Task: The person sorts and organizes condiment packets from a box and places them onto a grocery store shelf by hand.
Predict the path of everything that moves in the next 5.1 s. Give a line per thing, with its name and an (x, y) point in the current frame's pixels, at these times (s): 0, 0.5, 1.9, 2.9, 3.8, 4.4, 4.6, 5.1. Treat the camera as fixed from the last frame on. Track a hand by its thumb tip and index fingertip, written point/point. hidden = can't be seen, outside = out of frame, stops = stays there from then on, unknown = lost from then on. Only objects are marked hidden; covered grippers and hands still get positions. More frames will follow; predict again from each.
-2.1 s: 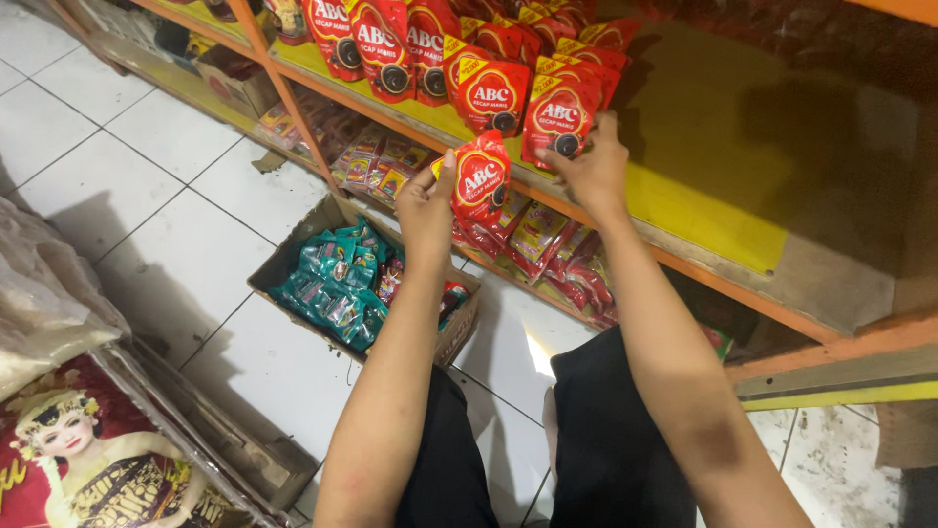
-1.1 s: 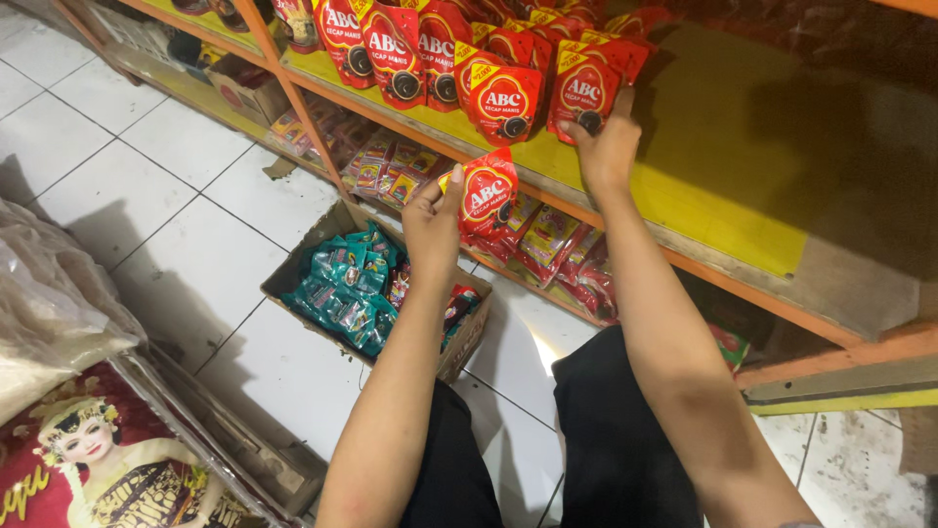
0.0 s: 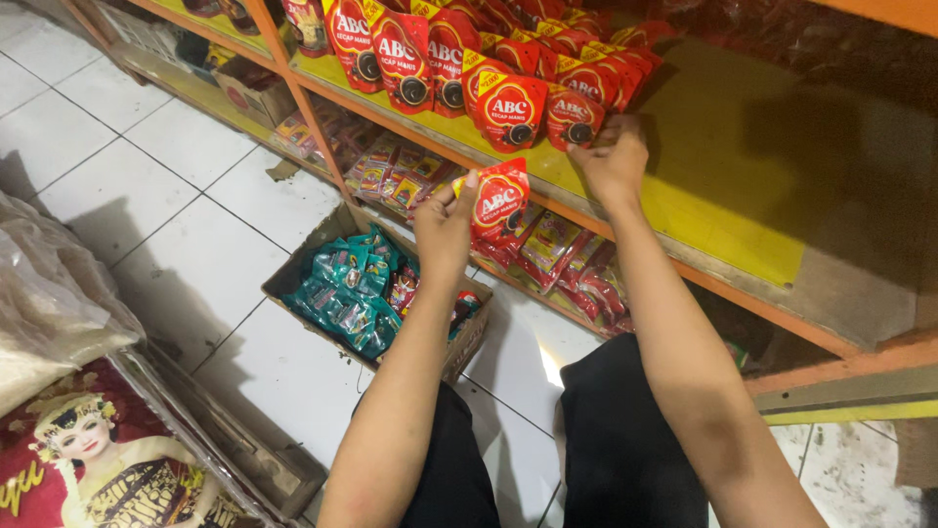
red ABC soy sauce pouch: (497, 201) (502, 189) (543, 125) stops
red ABC soy sauce pouch: hidden hidden (427, 331) (427, 331) (427, 341) (419, 288) (454, 258) (471, 223)
red ABC soy sauce pouch: hidden hidden hidden hidden hidden (385, 266) (406, 243) (436, 198)
left hand: (471, 177)/(485, 177) (475, 173)/(482, 159) (367, 298)/(361, 280) (354, 318)/(353, 303) (354, 315)/(357, 304) (357, 286)/(360, 274) (359, 251)/(408, 244) (455, 213)/(455, 205)
right hand: (574, 142)/(610, 123) (526, 187)/(526, 188) (453, 245)/(458, 215) (449, 335)/(421, 311) (430, 336)/(431, 314) (437, 249)/(433, 243) (458, 214)/(446, 201) (491, 186)/(482, 179)

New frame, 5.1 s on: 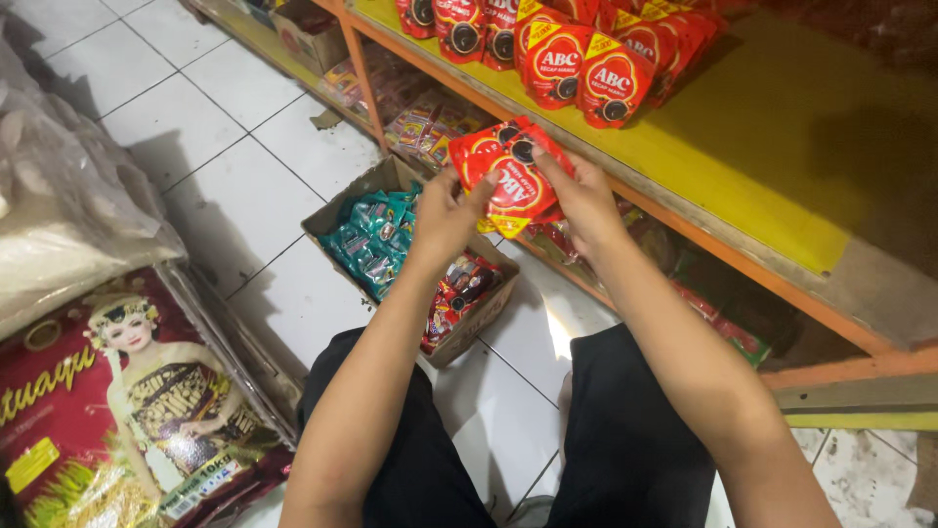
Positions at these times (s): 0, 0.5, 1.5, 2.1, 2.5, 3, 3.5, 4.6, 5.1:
red ABC soy sauce pouch: (516, 185) (519, 214) (581, 110) (610, 85) (623, 74) (629, 77) (629, 78) hidden hidden
red ABC soy sauce pouch: (478, 158) (496, 171) (452, 194) (488, 189) (499, 189) (496, 192) (509, 175) (624, 76) (637, 61)
left hand: (496, 176)/(497, 169) (496, 186)/(491, 170) (452, 180)/(448, 159) (485, 168)/(483, 149) (495, 173)/(491, 158) (493, 171)/(487, 154) (508, 151)/(492, 144) (496, 138)/(491, 139) (482, 144)/(475, 143)
right hand: (537, 152)/(526, 145) (508, 175)/(505, 158) (591, 108)/(595, 131) (577, 114)/(626, 84) (601, 99)/(656, 72) (606, 92)/(663, 72) (532, 183)/(554, 167) (595, 100)/(650, 80) (609, 90)/(669, 72)

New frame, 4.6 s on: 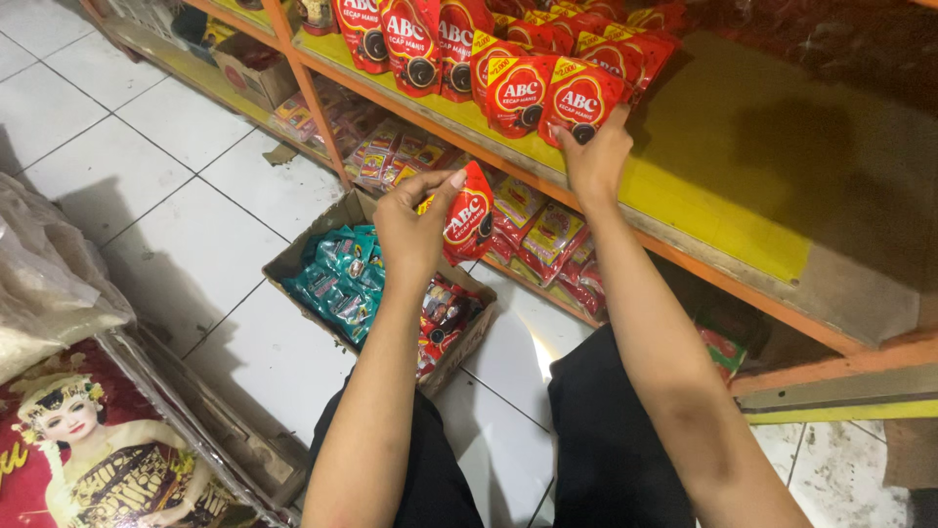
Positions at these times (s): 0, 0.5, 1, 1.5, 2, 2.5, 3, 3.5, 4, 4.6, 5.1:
red ABC soy sauce pouch: (579, 104) (591, 87) (581, 91) (582, 104) hidden hidden hidden hidden hidden hidden hidden
red ABC soy sauce pouch: (463, 214) (447, 217) (437, 215) (489, 178) (573, 105) hidden hidden hidden hidden hidden (576, 114)
red ABC soy sauce pouch: hidden hidden hidden hidden hidden hidden hidden (433, 315) (433, 315) (416, 269) (387, 235)
bunch of dark red sachets: (444, 315) (444, 315) (444, 315) (444, 315) (444, 315) (444, 315) (444, 315) (388, 268) (410, 284) (425, 315) (425, 315)
left hand: (457, 177)/(452, 178) (443, 184)/(437, 183) (429, 181)/(426, 182) (450, 168)/(431, 137) (455, 181)/(441, 150) (405, 255)/(400, 231) (336, 331)/(341, 284) (364, 340)/(374, 292) (383, 326)/(392, 294) (379, 305)/(370, 263) (379, 289)/(378, 277)
right hand: (554, 126)/(605, 104) (567, 115)/(623, 94) (579, 113)/(633, 85) (515, 183)/(512, 181) (568, 135)/(585, 130) (454, 239)/(448, 231) (456, 310)/(448, 276) (442, 286)/(438, 265) (466, 318)/(447, 299) (433, 265)/(441, 251) (416, 249)/(409, 244)

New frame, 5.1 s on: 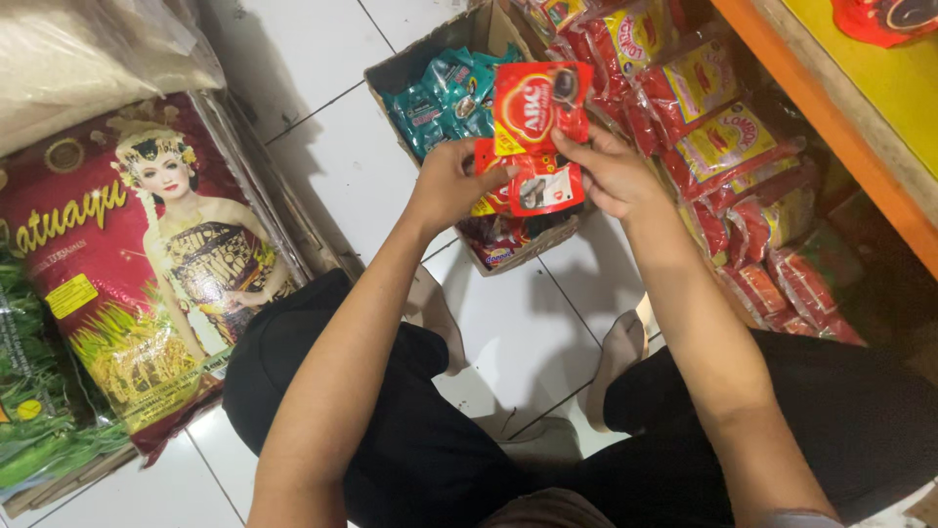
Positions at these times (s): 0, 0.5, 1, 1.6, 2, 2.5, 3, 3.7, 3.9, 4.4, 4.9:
red ABC soy sauce pouch: hidden hidden hidden hidden hidden (566, 142) (800, 103) (791, 82) outside (905, 21) outside
red ABC soy sauce pouch: (538, 106) (523, 108) (502, 175) (467, 153) (465, 156) (514, 112) (718, 186) (710, 149) (705, 125) (696, 144) (706, 153)
red ABC soy sauce pouch: (531, 180) (484, 178) (459, 150) (445, 123) (450, 129) (499, 59) hidden hidden hidden hidden hidden
left hand: (513, 171)/(509, 155) (475, 161)/(475, 149) (474, 151)/(474, 140) (435, 147)/(433, 131) (445, 148)/(442, 133) (491, 83)/(483, 65) (708, 129)/(733, 37) (697, 89)/(693, 61) (688, 75)/(684, 49) (687, 96)/(679, 73) (696, 108)/(691, 83)
right hand: (563, 134)/(551, 125) (543, 144)/(550, 110) (523, 170)/(520, 153) (534, 146)/(528, 145) (525, 223)/(520, 217) (589, 121)/(588, 111) (813, 78)/(822, 59) (818, 64)/(798, 85) outside/(911, 17) (859, 49)/outside (793, 61)/(805, 13)

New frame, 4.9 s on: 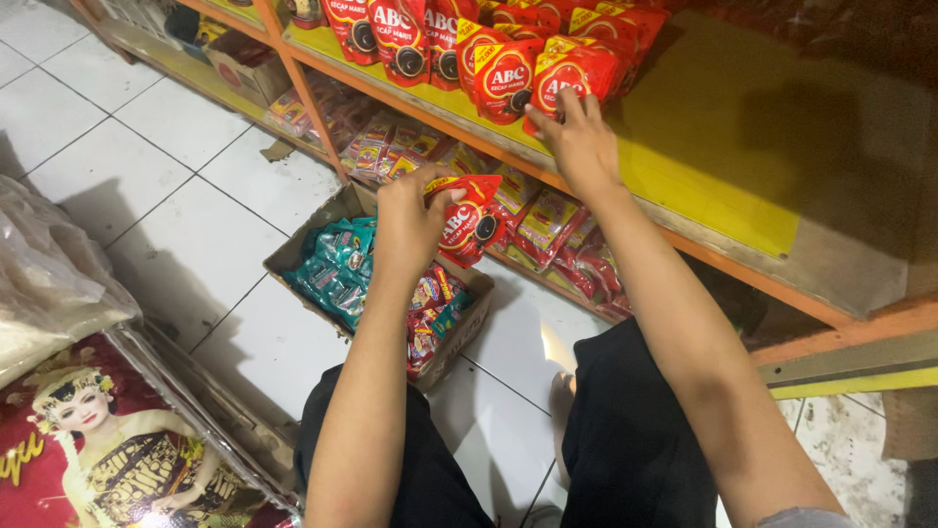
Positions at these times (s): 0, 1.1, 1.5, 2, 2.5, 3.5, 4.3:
red ABC soy sauce pouch: (465, 219) (432, 228) (441, 225) (531, 104) (562, 98) stops
red ABC soy sauce pouch: hidden hidden hidden (432, 194) (439, 194) (433, 194) (536, 100)
left hand: (461, 192)/(452, 178) (433, 195)/(423, 181) (441, 180)/(431, 167) (420, 175)/(404, 168) (434, 171)/(418, 163) (427, 158)/(418, 174) (418, 149)/(410, 158)
right hand: (538, 138)/(526, 111) (569, 129)/(545, 111) (528, 157)/(524, 136) (556, 117)/(562, 108) (550, 138)/(576, 105) (454, 234)/(446, 175) (545, 128)/(546, 97)

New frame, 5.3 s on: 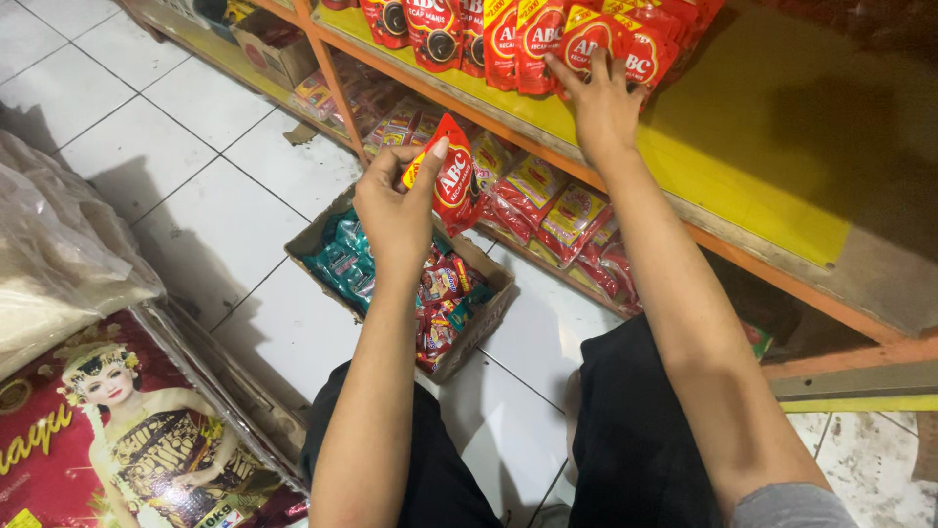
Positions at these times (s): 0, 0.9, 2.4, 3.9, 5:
red ABC soy sauce pouch: (589, 48) (595, 75) hidden hidden hidden
red ABC soy sauce pouch: (451, 176) (473, 186) hidden hidden hidden
left hand: (439, 148)/(430, 157) (469, 160)/(462, 163) (398, 335)/(399, 291) (403, 348)/(376, 315) (406, 341)/(377, 312)
right hand: (577, 93)/(552, 54) (534, 156)/(525, 118) (460, 326)/(462, 326) (435, 302)/(400, 276) (458, 325)/(449, 313)

